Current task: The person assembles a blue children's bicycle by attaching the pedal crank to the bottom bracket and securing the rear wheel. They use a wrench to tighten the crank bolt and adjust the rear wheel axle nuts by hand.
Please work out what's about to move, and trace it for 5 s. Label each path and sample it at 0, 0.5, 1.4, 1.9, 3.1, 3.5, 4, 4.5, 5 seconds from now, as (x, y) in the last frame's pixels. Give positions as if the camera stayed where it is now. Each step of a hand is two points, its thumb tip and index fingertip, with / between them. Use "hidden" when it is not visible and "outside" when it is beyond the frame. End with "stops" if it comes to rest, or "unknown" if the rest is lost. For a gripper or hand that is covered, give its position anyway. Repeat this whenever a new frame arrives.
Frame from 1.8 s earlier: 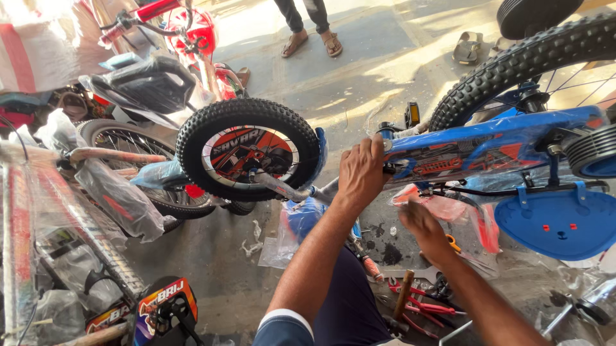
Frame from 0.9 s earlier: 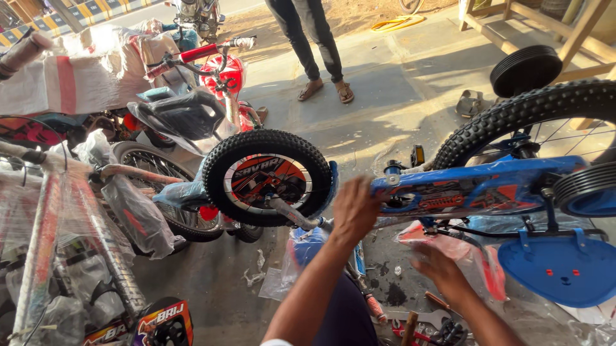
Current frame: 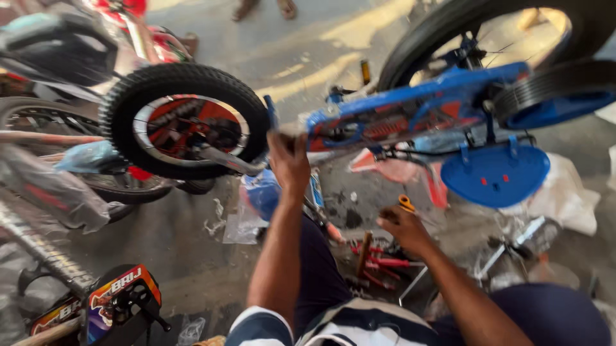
black pedal with orange reflectors: (400, 238) (400, 238) (400, 238) (400, 238) (400, 238) (386, 237) (382, 254) (361, 200) (352, 197)
black bicycle crank arm: (325, 136) (343, 124) (358, 131) (321, 136) stops
left hand: (307, 137)/(293, 141) (329, 109)/(322, 106) (383, 160)/(385, 143) (363, 197)/(358, 187) (352, 215)/(351, 205) (355, 221)/(353, 210) (357, 214)/(355, 201) (341, 199)/(340, 180) (338, 189)/(338, 180)
right hand: (380, 221)/(382, 212) (372, 229)/(374, 216) (372, 249)/(373, 229) (380, 256)/(384, 239) (382, 235)/(376, 223) (384, 244)/(384, 234) (386, 254)/(384, 240) (349, 204)/(360, 195) (344, 203)/(354, 193)

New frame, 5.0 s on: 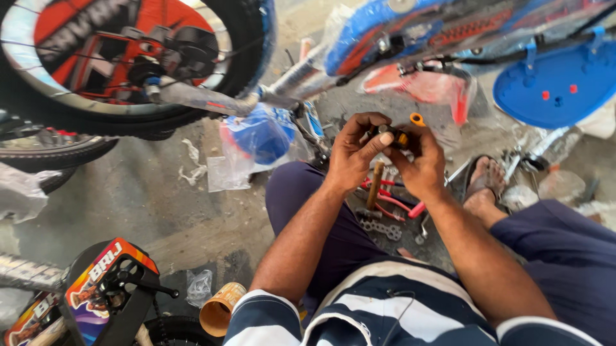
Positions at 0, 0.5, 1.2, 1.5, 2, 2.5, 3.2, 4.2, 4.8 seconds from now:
black pedal with orange reflectors: (393, 137) (389, 127) (386, 114) stops
black bicycle crank arm: (373, 56) (379, 61) (387, 58) stops
left hand: (392, 137)/(387, 121) (364, 90)/(354, 79) (375, 88)/(387, 90) (382, 82)/(387, 88) (377, 85)/(387, 88) stops
right hand: (388, 149)/(401, 135) (390, 146)/(400, 130) (393, 129)/(396, 116) (390, 131)/(400, 106) (393, 128)/(413, 100) (391, 138)/(417, 94) stops

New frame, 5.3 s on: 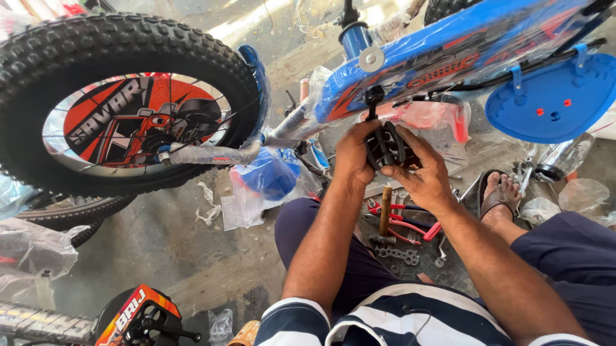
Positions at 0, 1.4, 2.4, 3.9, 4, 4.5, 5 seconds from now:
black pedal with orange reflectors: (387, 147) hidden (383, 130) (390, 125) (388, 124) (396, 129) (397, 129)
flat multi-hole metal wrench: (398, 255) (379, 249) hidden (386, 105) (381, 106) (393, 103) (403, 101)
right hand: (382, 171)/(399, 128) (398, 256)/(397, 254) (413, 188)/(409, 175) (399, 104)/(391, 91) (386, 105)/(381, 91) (407, 122)/(400, 115) (429, 99)/(421, 94)

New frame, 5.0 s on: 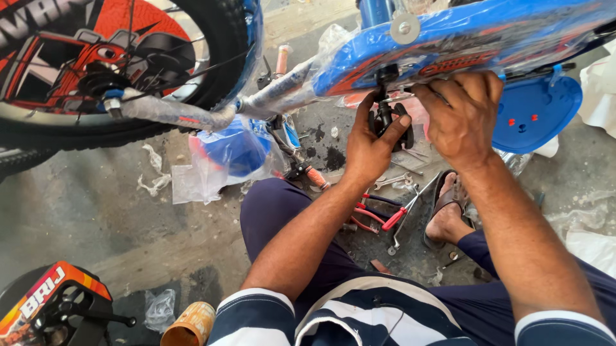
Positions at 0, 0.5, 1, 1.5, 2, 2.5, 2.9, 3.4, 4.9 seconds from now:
flat multi-hole metal wrench: (404, 96) (402, 99) (406, 97) (342, 136) (419, 91) (419, 95) (410, 137) (402, 174) (432, 89)
left hand: (408, 118)/(378, 91) (407, 120)/(377, 92) (407, 118)/(377, 92) (411, 121)/(382, 93) (411, 118)/(383, 90) (413, 116)/(382, 89) (383, 107)/(387, 104) (394, 99)/(398, 104) (400, 131)/(377, 97)
right hand: (432, 99)/(425, 92) (427, 99)/(419, 93) (432, 91)/(421, 87) (385, 125)/(373, 116) (440, 100)/(437, 79) (429, 105)/(424, 97) (396, 130)/(397, 116) (406, 177)/(406, 170) (450, 101)/(442, 91)

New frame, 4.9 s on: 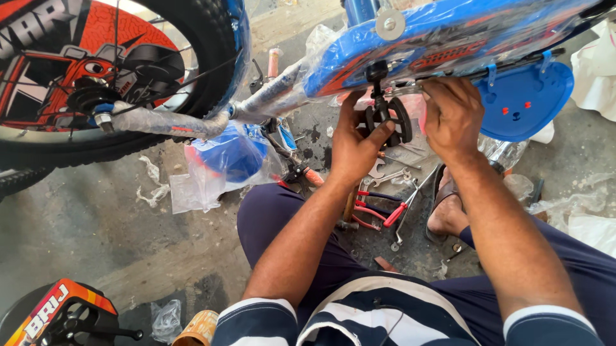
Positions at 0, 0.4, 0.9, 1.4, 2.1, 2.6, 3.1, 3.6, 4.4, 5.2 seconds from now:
flat multi-hole metal wrench: (414, 85) (410, 106) (415, 105) (388, 96) (327, 132) (404, 90) (408, 90) (411, 89) hidden hidden
right hand: (432, 94)/(424, 85) (399, 110)/(395, 101) (415, 112)/(415, 96) (405, 97)/(400, 79) (357, 136)/(356, 124) (429, 94)/(421, 82) (376, 117)/(373, 103) (434, 97)/(428, 85) (369, 129)/(368, 119) (388, 114)/(390, 97)

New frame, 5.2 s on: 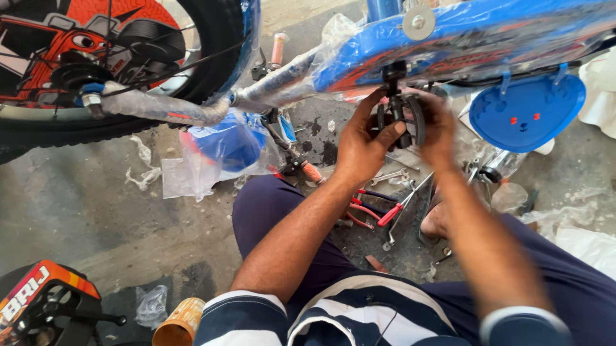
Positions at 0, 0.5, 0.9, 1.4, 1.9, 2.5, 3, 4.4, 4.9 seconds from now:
black pedal with orange reflectors: (401, 121) (404, 121) (399, 124) (399, 124) (403, 124) (386, 126) (378, 122) (360, 123) (361, 117)
flat multi-hole metal wrench: hidden (457, 113) (404, 96) (402, 96) (337, 128) (423, 103) (381, 96) (359, 103) hidden
black bicycle crank arm: (393, 75) (393, 75) (393, 75) (393, 75) (393, 75) (394, 80) (382, 75) stops
left hand: (403, 127)/(385, 92) (407, 126)/(387, 92) (409, 124)/(388, 91) (408, 126)/(388, 92) (409, 128)/(389, 94) (397, 126)/(380, 92) (390, 116)/(369, 88) (378, 113)/(359, 104) (381, 115)/(357, 104)
right hand: (398, 115)/(402, 97) (467, 108)/(462, 97) (425, 101)/(423, 87) (426, 100)/(420, 94) (370, 135)/(367, 117) (451, 110)/(442, 99) (404, 102)/(400, 90) (374, 108)/(367, 90) (381, 113)/(379, 102)

